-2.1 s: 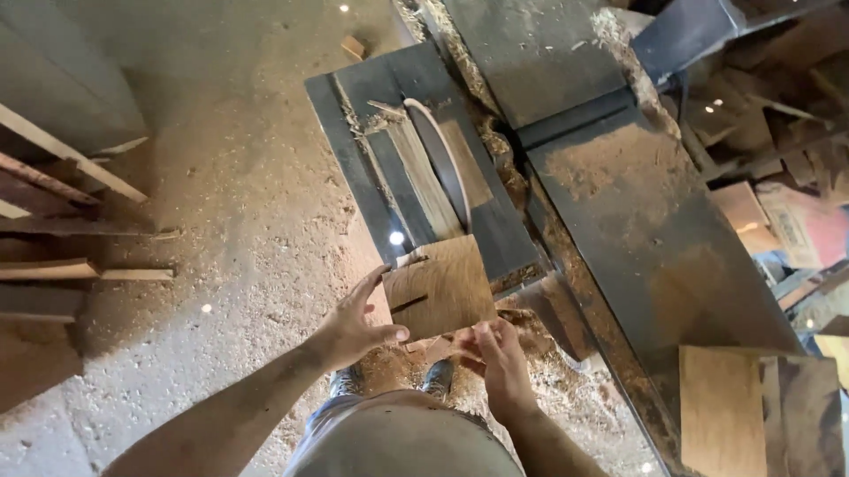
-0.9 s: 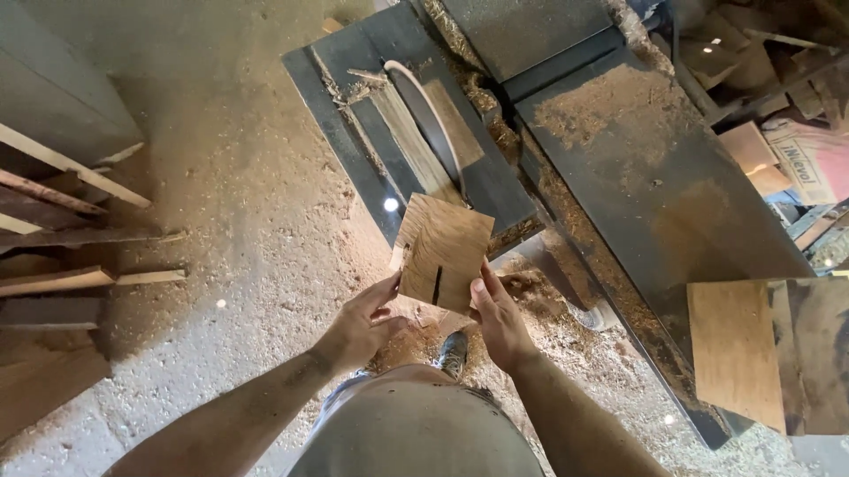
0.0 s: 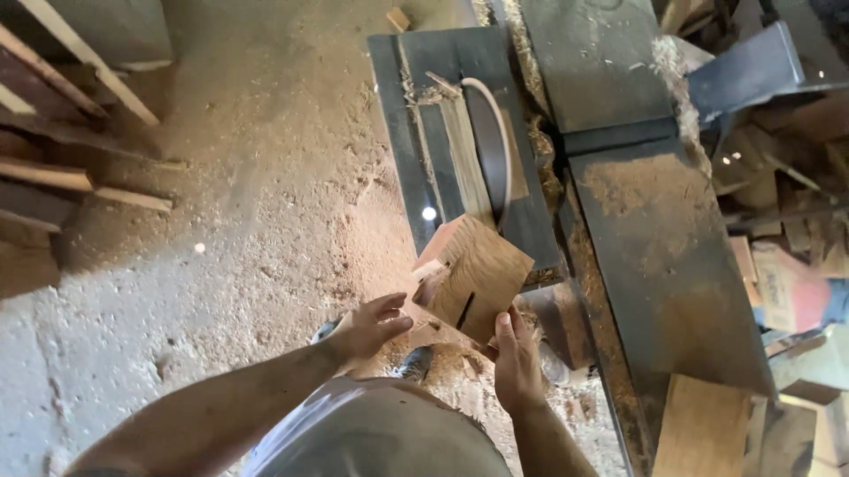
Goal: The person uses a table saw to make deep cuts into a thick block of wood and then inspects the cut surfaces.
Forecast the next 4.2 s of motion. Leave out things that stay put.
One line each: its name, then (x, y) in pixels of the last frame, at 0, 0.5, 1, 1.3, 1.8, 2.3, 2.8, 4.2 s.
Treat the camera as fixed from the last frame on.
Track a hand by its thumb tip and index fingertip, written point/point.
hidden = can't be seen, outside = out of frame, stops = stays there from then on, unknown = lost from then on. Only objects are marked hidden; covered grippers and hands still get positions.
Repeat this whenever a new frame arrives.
thick wooden block with saw cuts: (474, 280) (462, 270) (458, 264) (456, 262) (454, 256) (476, 256) (472, 255) (540, 270)
left hand: (412, 321)/(409, 294) (408, 290)/(419, 290) (407, 292)/(407, 286) (402, 288)/(402, 280) (407, 267)/(386, 224) (474, 290)/(462, 206) (484, 294)/(455, 208) (577, 307)/(492, 267)
right hand: (508, 313)/(496, 291) (493, 302)/(487, 288) (490, 291)/(481, 284) (489, 287)/(477, 286) (489, 284)/(486, 279) (512, 282)/(501, 276) (489, 305)/(477, 301) (589, 310)/(559, 307)

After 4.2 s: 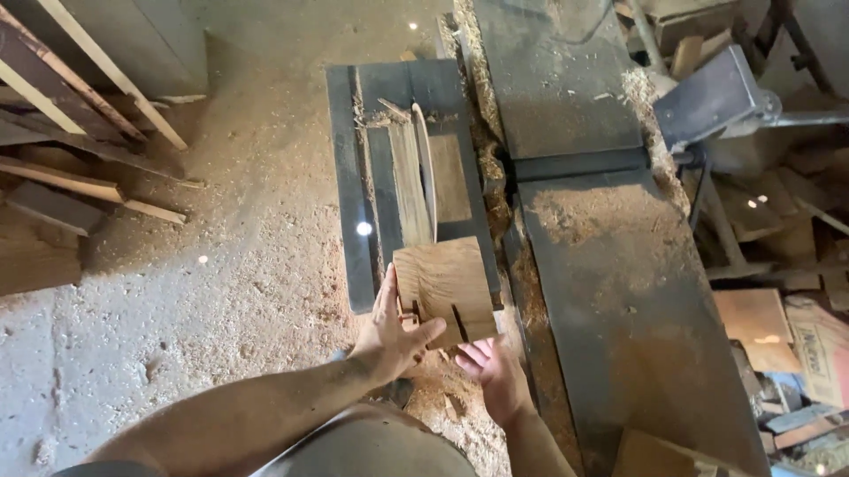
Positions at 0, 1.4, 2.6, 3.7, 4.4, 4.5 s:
left hand: (444, 326)/(390, 284) (360, 328)/(379, 264) (441, 290)/(400, 265) (445, 289)/(403, 263) (419, 300)/(409, 274) (417, 299)/(411, 275)
right hand: (500, 340)/(484, 337) (478, 327)/(484, 319) (482, 349)/(483, 276) (489, 337)/(487, 278) (472, 349)/(483, 280) (473, 348)/(483, 280)

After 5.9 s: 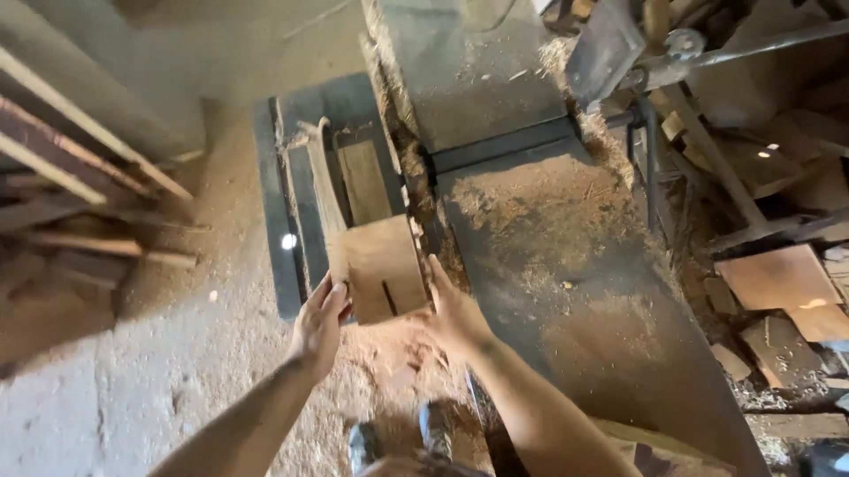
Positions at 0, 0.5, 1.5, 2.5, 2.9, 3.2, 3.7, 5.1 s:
thick wooden block with saw cuts: (379, 269) (367, 269) (388, 260) (375, 269) (379, 266) (378, 265) (373, 266) (335, 291)
left hand: (346, 277)/(337, 267) (330, 270)/(330, 251) (347, 277)/(343, 261) (348, 275)/(346, 264) (346, 278)/(339, 268) (347, 280)/(341, 270) (349, 270)/(346, 255) (310, 345)/(318, 317)
right hand: (398, 323)/(423, 254) (361, 330)/(369, 273) (403, 319)/(428, 313) (381, 328)/(391, 262) (378, 328)/(403, 252) (375, 326)/(400, 251) (381, 323)/(388, 262) (341, 287)/(385, 242)

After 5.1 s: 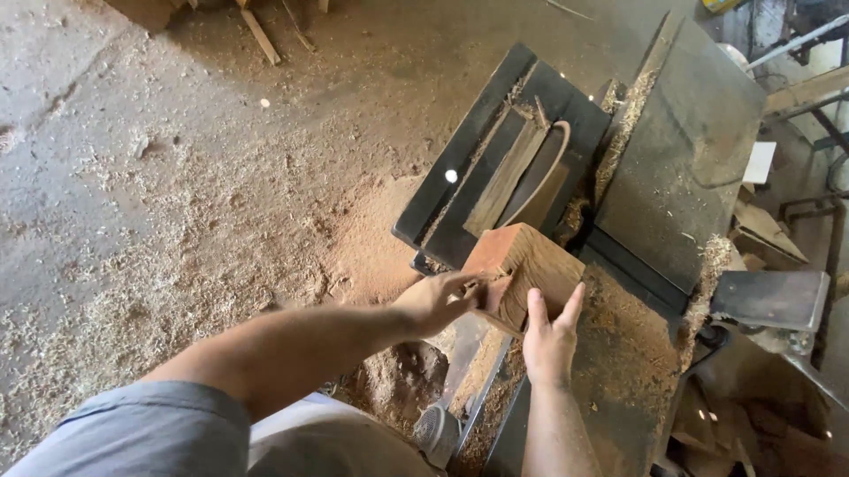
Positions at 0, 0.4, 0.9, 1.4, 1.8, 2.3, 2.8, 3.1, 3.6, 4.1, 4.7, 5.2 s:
thick wooden block with saw cuts: (521, 280) (514, 267) (509, 267) (513, 269) (527, 278) (540, 287) (536, 275) (512, 269) (497, 257) (496, 260) (506, 267) (513, 285)
left hand: (476, 302)/(478, 278) (309, 336)/(333, 334) (280, 313)/(285, 302) (258, 322)/(257, 305) (300, 345)/(301, 330) (393, 341)/(389, 313) (478, 302)/(495, 247) (476, 295)/(481, 240) (484, 267)/(475, 216) (468, 257)/(455, 237) (463, 295)/(459, 245) (487, 314)/(470, 268)
right hand: (537, 286)/(581, 283) (531, 284)/(578, 276) (527, 277)/(574, 272) (532, 280)/(581, 270) (540, 290)/(574, 272) (544, 294)/(592, 290) (555, 298)/(572, 292) (536, 302)/(541, 284) (548, 275)/(543, 288) (522, 243)/(523, 271) (555, 304)/(515, 301) (494, 341)/(543, 300)

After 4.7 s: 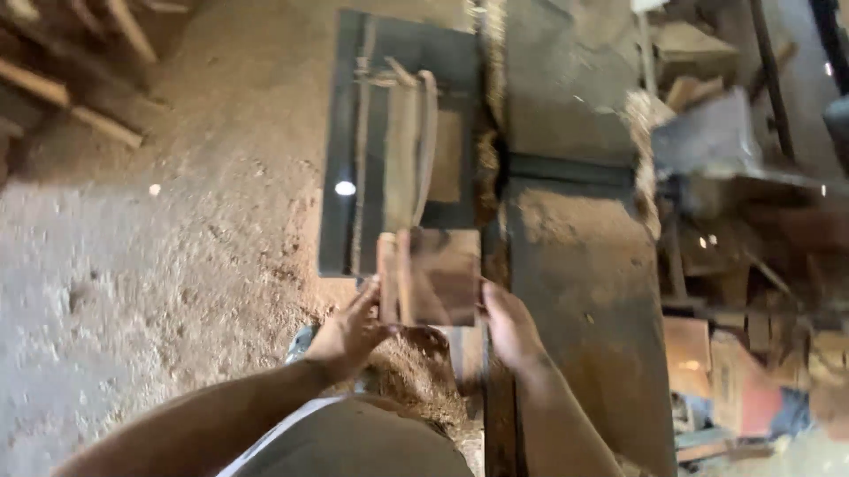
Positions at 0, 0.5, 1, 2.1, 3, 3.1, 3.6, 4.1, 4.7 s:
thick wooden block with saw cuts: (430, 277) (451, 282) (467, 274) (465, 266) (459, 266) (460, 264) (471, 279) (473, 286) (465, 287)
left hand: (400, 333)/(378, 279) (435, 333)/(403, 289) (456, 324)/(423, 279) (432, 318)/(408, 271) (434, 311)/(412, 266) (434, 312)/(412, 267) (444, 323)/(421, 283) (434, 336)/(422, 297) (430, 322)/(422, 311)
right hand: (490, 289)/(458, 299) (463, 340)/(489, 275) (473, 323)/(497, 270) (492, 319)/(461, 307) (495, 305)/(458, 298) (480, 314)/(455, 303) (482, 336)/(505, 285) (480, 305)/(479, 281) (464, 318)/(474, 273)

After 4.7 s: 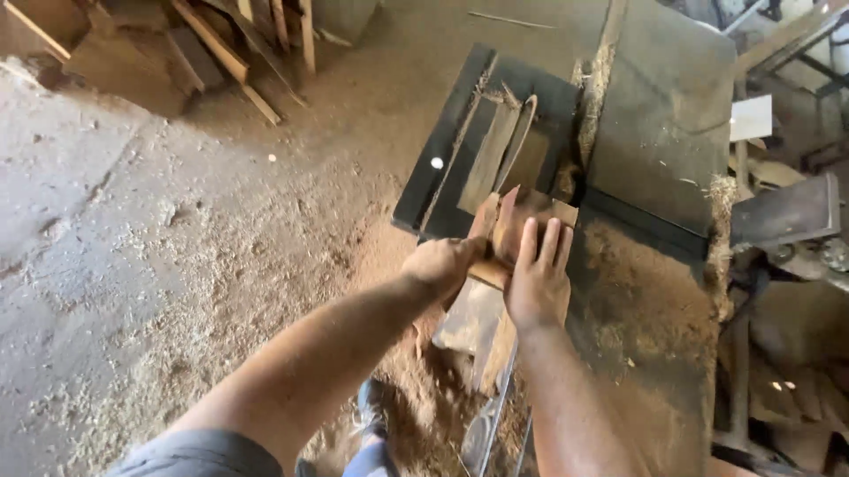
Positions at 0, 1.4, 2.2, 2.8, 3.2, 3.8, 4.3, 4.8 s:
thick wooden block with saw cuts: (521, 237) (527, 221) (530, 211) (530, 206) (531, 204) (532, 198) (532, 194) (533, 190)
left hand: (480, 258)/(476, 249) (483, 245)/(483, 228) (487, 235)/(488, 218) (487, 228)/(490, 212) (487, 224)/(490, 208) (488, 220)/(493, 206) (488, 214)/(494, 200) (492, 211)/(495, 196)
right hand: (510, 277)/(534, 222) (508, 265)/(537, 209) (512, 258)/(541, 198) (518, 251)/(542, 192) (511, 250)/(543, 190) (514, 245)/(544, 186) (515, 241)/(544, 182) (518, 238)/(546, 179)

